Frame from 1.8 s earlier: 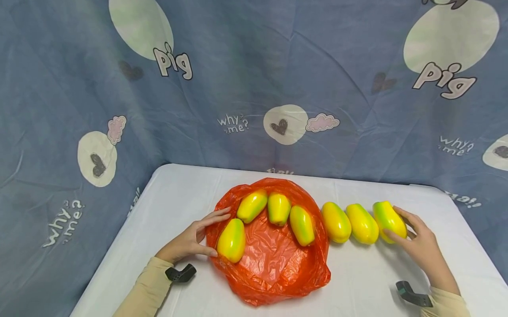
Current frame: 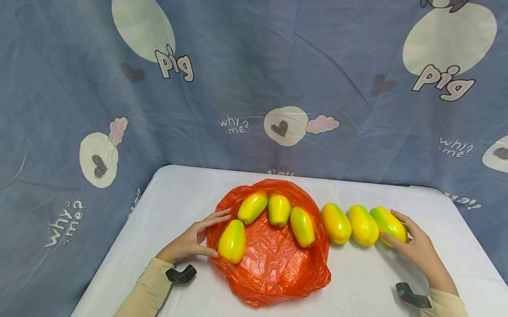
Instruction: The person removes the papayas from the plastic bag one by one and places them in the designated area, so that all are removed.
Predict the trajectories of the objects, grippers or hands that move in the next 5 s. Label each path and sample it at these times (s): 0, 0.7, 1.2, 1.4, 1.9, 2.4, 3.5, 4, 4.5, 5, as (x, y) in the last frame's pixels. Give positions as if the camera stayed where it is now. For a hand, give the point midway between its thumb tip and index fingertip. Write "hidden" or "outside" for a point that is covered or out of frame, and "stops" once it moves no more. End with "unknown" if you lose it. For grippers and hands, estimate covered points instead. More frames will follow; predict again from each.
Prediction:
right hand: (377, 220) (378, 220) (377, 220) (377, 220) (377, 220) (380, 220) (364, 215) (339, 214) (305, 211) (283, 207)

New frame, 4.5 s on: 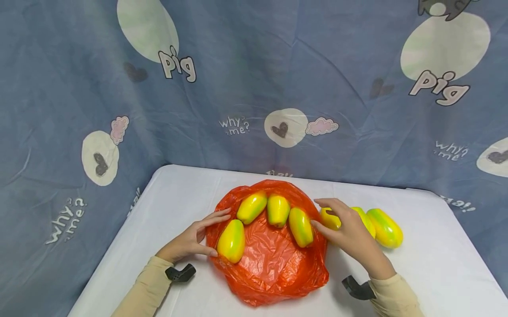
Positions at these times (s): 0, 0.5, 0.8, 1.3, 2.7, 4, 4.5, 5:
yellow-green papaya: (278, 211) (278, 211) (278, 211) (276, 211) (276, 209) (297, 206) (316, 205) (346, 204)
right hand: (304, 212) (283, 207) (275, 205) (269, 203) (261, 205) (285, 203) (309, 200) (339, 199)

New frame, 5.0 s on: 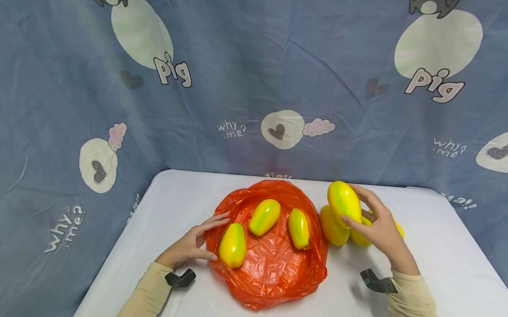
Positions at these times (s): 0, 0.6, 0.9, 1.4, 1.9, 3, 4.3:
yellow-green papaya: (344, 204) (381, 205) (394, 209) (416, 215) (420, 220) (408, 225) (413, 226)
right hand: (338, 200) (375, 201) (390, 204) (410, 208) (413, 214) (401, 217) (402, 211)

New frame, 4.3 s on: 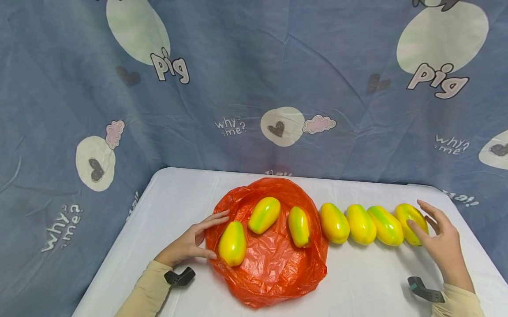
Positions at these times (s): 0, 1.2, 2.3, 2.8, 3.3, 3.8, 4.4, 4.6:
right hand: (403, 209) (388, 204) (312, 206) (290, 208) (273, 208) (260, 210) (255, 213) (255, 213)

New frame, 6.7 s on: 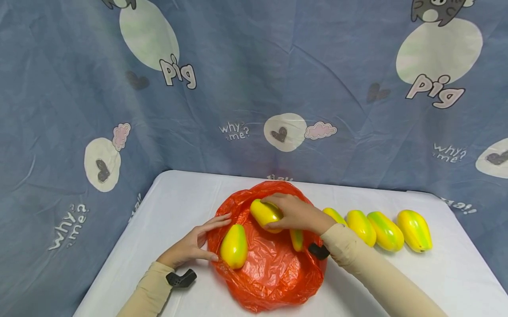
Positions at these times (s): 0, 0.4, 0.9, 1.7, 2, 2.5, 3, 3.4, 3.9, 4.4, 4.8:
yellow-green papaya: (268, 216) (275, 211) (292, 209) (323, 225) (331, 230) (336, 244) (344, 255) (351, 267) (348, 272) stops
right hand: (255, 213) (264, 208) (283, 206) (317, 223) (324, 228) (330, 240) (336, 251) (340, 257) (337, 260) stops

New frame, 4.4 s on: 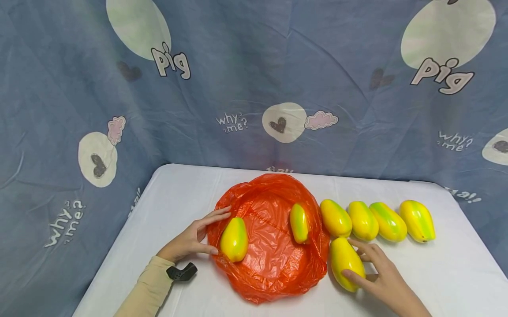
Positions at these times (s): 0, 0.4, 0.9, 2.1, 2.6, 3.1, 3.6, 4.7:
right hand: (335, 252) (335, 251) (334, 252) (335, 251) (328, 259) (328, 257) (331, 254) (323, 217)

